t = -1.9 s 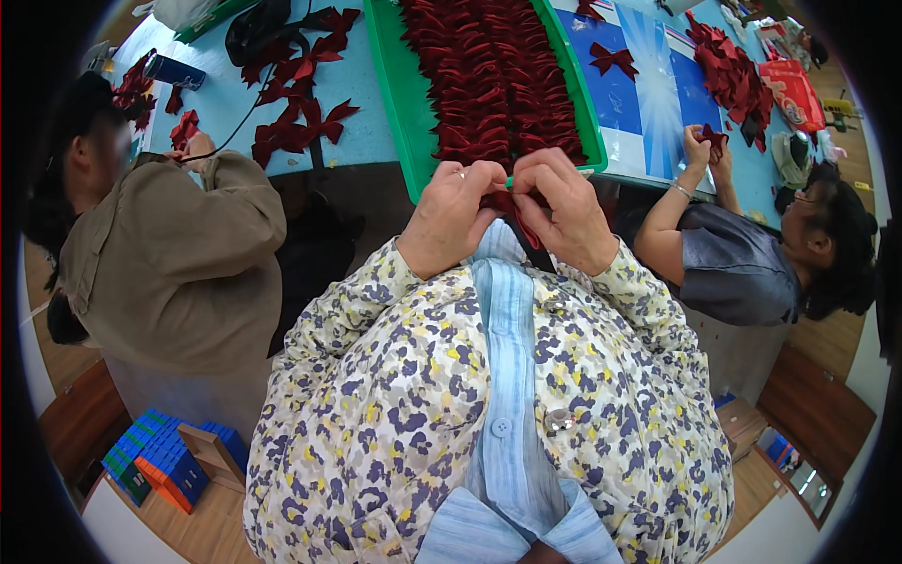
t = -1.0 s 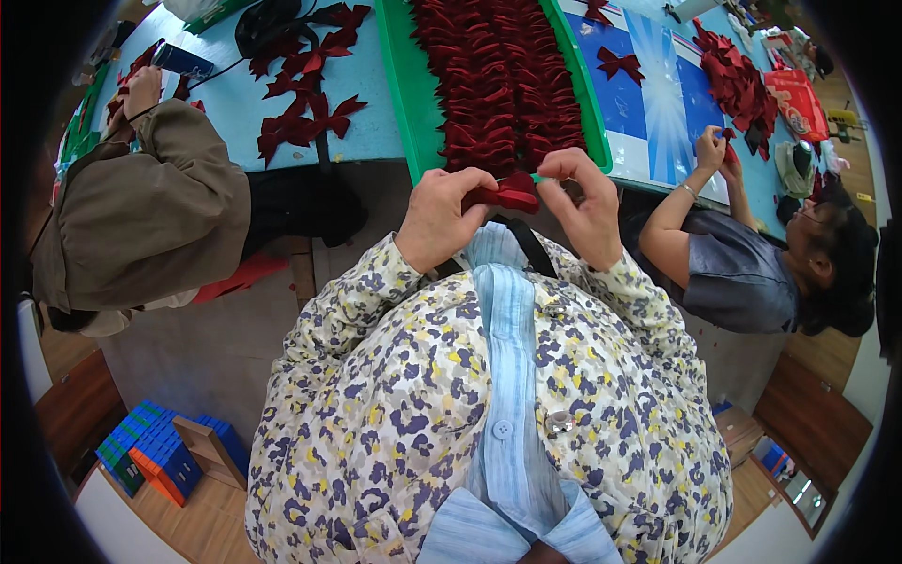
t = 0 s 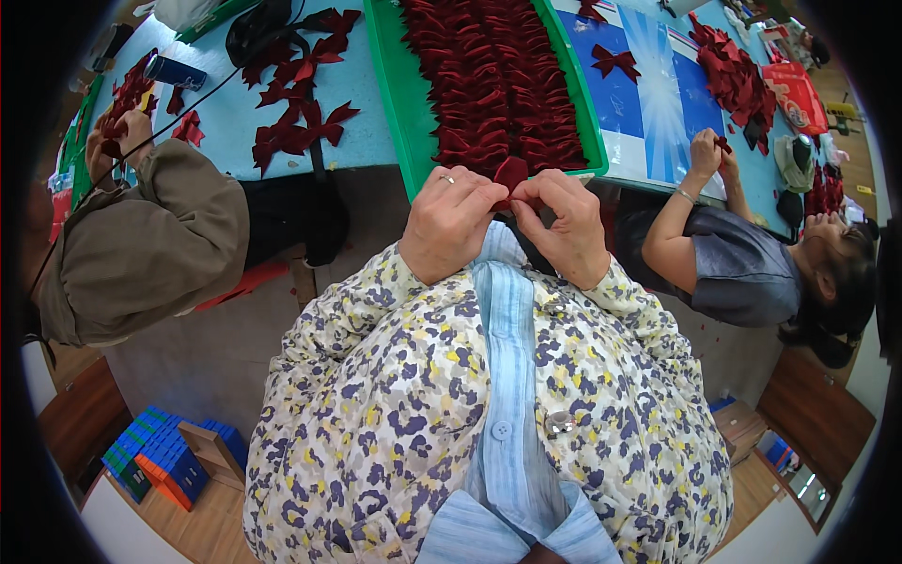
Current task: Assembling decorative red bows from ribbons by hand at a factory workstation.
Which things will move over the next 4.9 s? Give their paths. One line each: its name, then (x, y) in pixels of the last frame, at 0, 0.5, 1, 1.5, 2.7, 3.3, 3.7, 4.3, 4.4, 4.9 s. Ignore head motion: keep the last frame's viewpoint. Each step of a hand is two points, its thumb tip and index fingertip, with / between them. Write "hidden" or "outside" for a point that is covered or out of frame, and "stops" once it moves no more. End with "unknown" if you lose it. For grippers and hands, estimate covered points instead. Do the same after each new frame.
dark red ribbon bow: (507, 186) (499, 204) (509, 198) (508, 214) (503, 218) (511, 207) (495, 192) (482, 170) (487, 174) (486, 187)
left hand: (486, 205)/(503, 192) (500, 215)/(502, 200) (507, 219)/(505, 207) (505, 230)/(508, 209) (500, 240)/(498, 220) (505, 192)/(507, 200) (490, 179)/(496, 189) (470, 150)/(469, 159) (476, 156)/(476, 163) (482, 170)/(486, 175)
right hand: (518, 208)/(522, 201) (517, 198)/(518, 185) (523, 201)/(521, 172) (529, 215)/(525, 198) (511, 196)/(514, 189) (527, 168)/(523, 176) (532, 143)/(517, 151) (543, 181)/(540, 156) (544, 154)/(531, 150) (506, 205)/(502, 191)

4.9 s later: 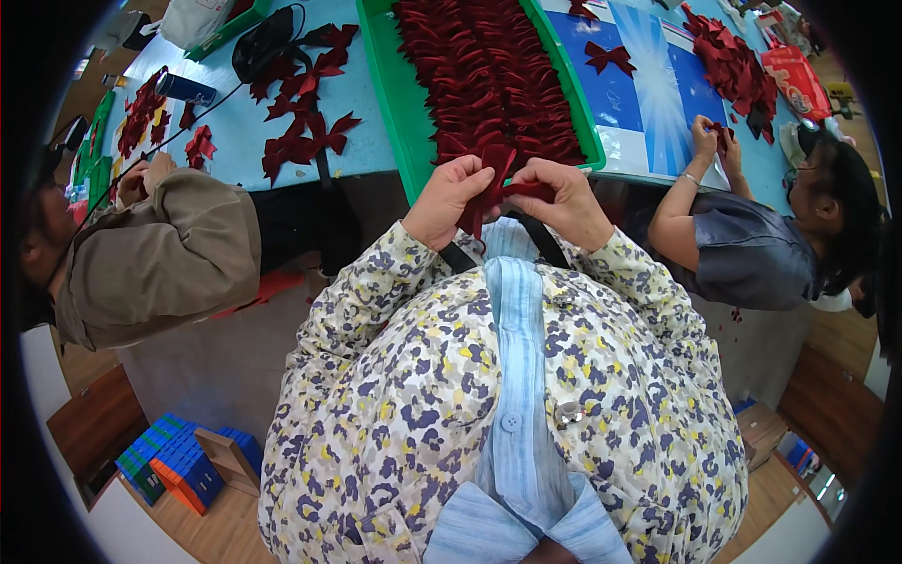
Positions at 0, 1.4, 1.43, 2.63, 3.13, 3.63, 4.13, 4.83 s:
dark red ribbon bow: (496, 185) (468, 157) (467, 157) (469, 143) (467, 149) (472, 146) (487, 147) (512, 160)
left hand: (492, 169)/(496, 174) (473, 151)/(478, 153) (469, 147)/(474, 149) (459, 133)/(468, 126) (453, 138)/(463, 135) (454, 132)/(467, 137) (464, 135)/(474, 135) (503, 177)/(500, 159)
right hand: (516, 201)/(512, 189) (522, 153)/(515, 158) (517, 161)/(512, 167) (510, 162)/(497, 186) (478, 199)/(492, 195) (498, 193)/(506, 189) (495, 196)/(500, 200) (535, 150)/(532, 147)

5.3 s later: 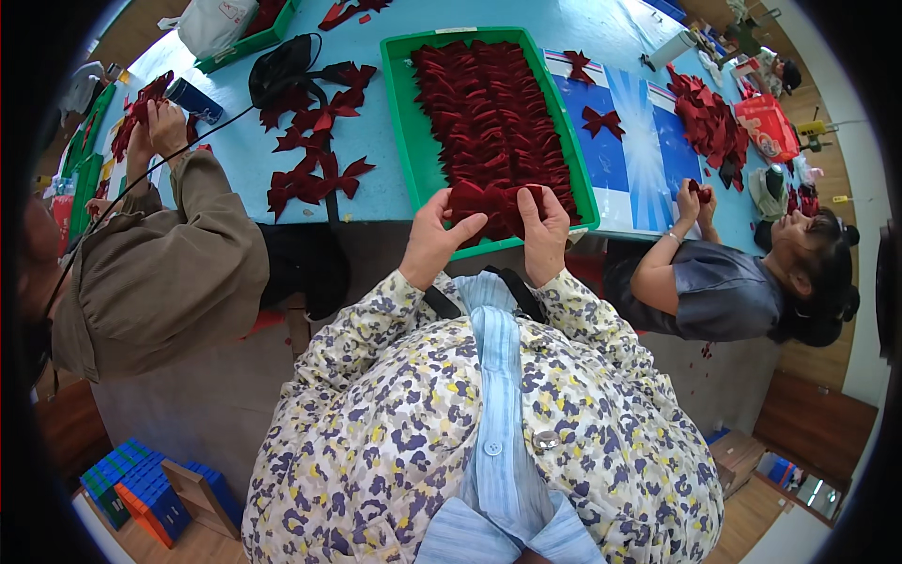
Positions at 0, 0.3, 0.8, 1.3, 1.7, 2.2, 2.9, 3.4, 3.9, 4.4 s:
dark red ribbon bow: (493, 206) (482, 221) (469, 222) (468, 218) (455, 214) (450, 213) (453, 217) (426, 189) (406, 175) (398, 168)
left hand: (482, 216)/(476, 196) (464, 214)/(468, 213) (456, 209)/(460, 207) (472, 219)/(475, 217) (452, 218)/(454, 206) (448, 221)/(448, 207) (443, 224)/(448, 213) (397, 181)/(407, 198) (366, 163)/(380, 163) (353, 158)/(373, 160)
right hand: (524, 192)/(516, 192) (508, 205)/(505, 204) (496, 201)/(493, 201) (494, 200)/(491, 211) (478, 197)/(474, 214) (477, 193)/(469, 211) (482, 196)/(471, 212) (454, 173)/(446, 176) (437, 152)/(424, 161) (430, 141)/(420, 154)

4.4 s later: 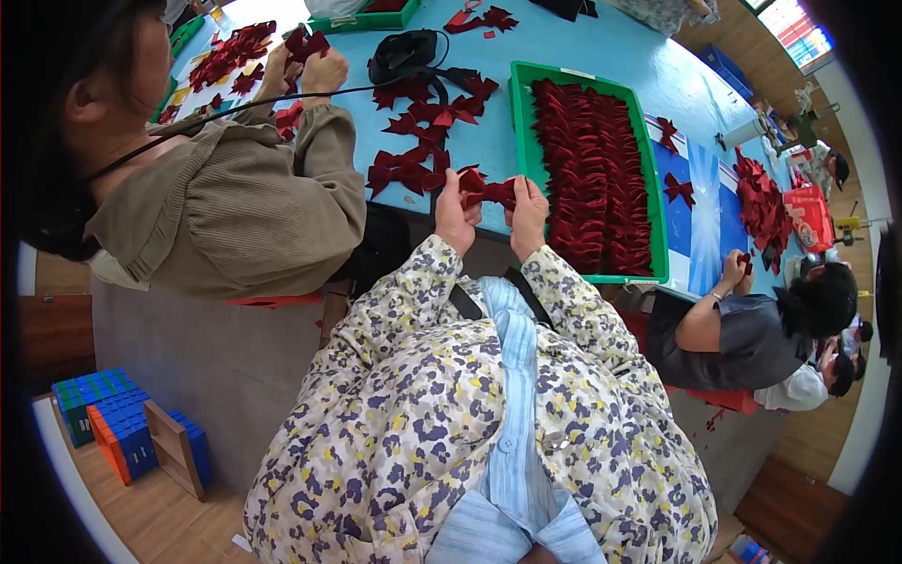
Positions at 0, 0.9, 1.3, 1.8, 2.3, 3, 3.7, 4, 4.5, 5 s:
dark red ribbon bow: (490, 192) (500, 196) (505, 197) (505, 205) (501, 212) (502, 199) (514, 214) (527, 214) (547, 230) (529, 248)
left hand: (455, 171)/(471, 178) (490, 190)/(485, 203) (490, 192)/(483, 199) (487, 197)/(483, 199) (487, 201)/(487, 206) (476, 177)/(485, 181) (493, 191)/(503, 194) (503, 194)/(513, 194) (519, 211)/(530, 209) (501, 231)/(512, 230)
right hand: (523, 177)/(511, 185) (528, 185)/(520, 194) (535, 185)/(523, 191) (525, 198)/(517, 205) (521, 205)/(515, 212) (534, 189)/(522, 193) (541, 201)/(534, 208) (552, 199)/(545, 205) (569, 211)/(564, 219) (552, 226)/(548, 234)

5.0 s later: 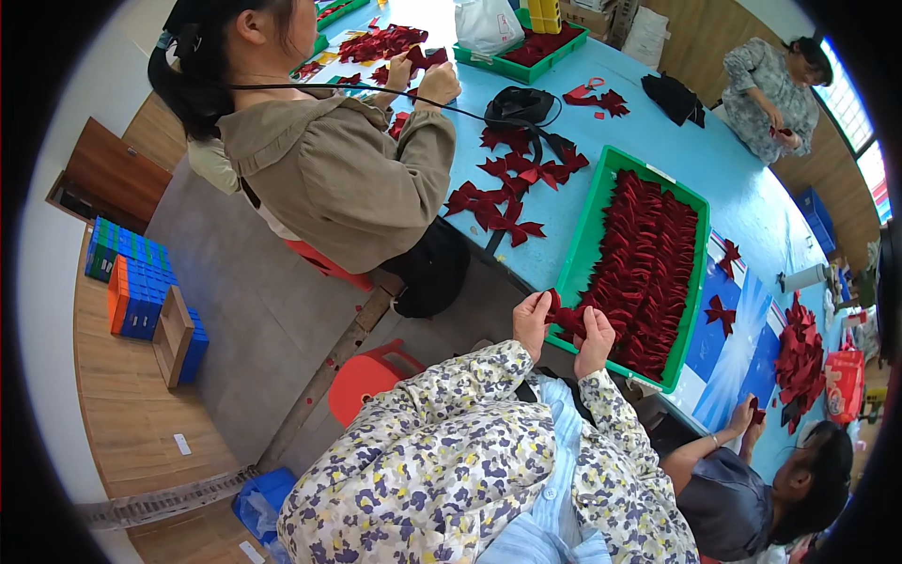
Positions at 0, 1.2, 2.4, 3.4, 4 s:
dark red ribbon bow: (565, 317) (565, 306) (582, 294) (599, 294) (590, 292)
left hand: (548, 293)/(557, 297) (542, 297)/(550, 300) (564, 283)/(567, 284) (585, 284)/(586, 286) (573, 283)/(577, 285)
right hand: (591, 306)/(585, 312) (586, 326)/(594, 296) (601, 302)/(606, 282) (619, 302)/(620, 288) (610, 304)/(612, 287)

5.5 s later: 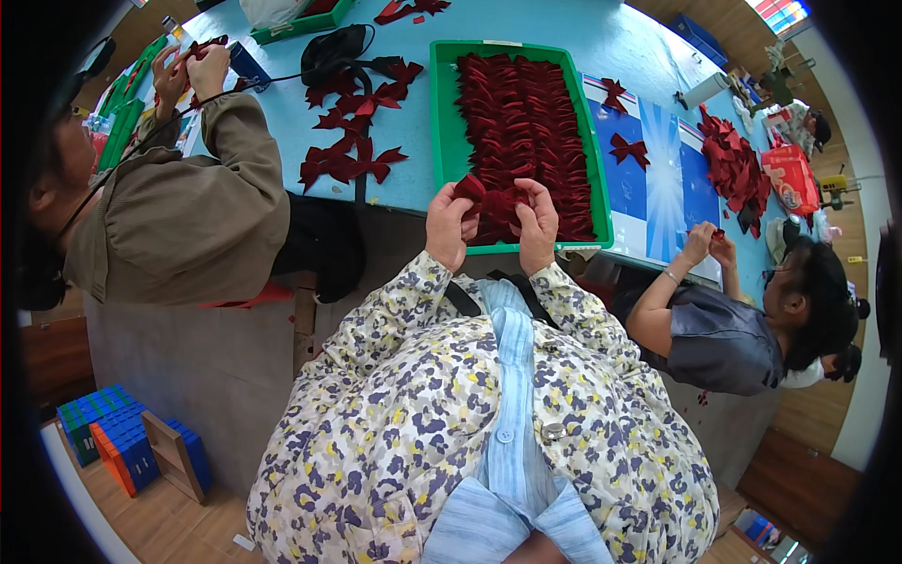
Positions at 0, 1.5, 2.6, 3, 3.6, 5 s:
dark red ribbon bow: (490, 202) (503, 193) (483, 186) (488, 193) (507, 200) (524, 217)
left hand: (471, 197)/(469, 188) (486, 186)/(483, 179) (462, 177)/(459, 169) (475, 178)/(472, 178) (491, 194)/(499, 183) (498, 211)/(517, 199)
right hand: (519, 204)/(518, 183) (518, 193)/(519, 185) (501, 179)/(494, 183) (505, 191)/(501, 188) (523, 190)/(518, 191) (539, 211)/(532, 209)

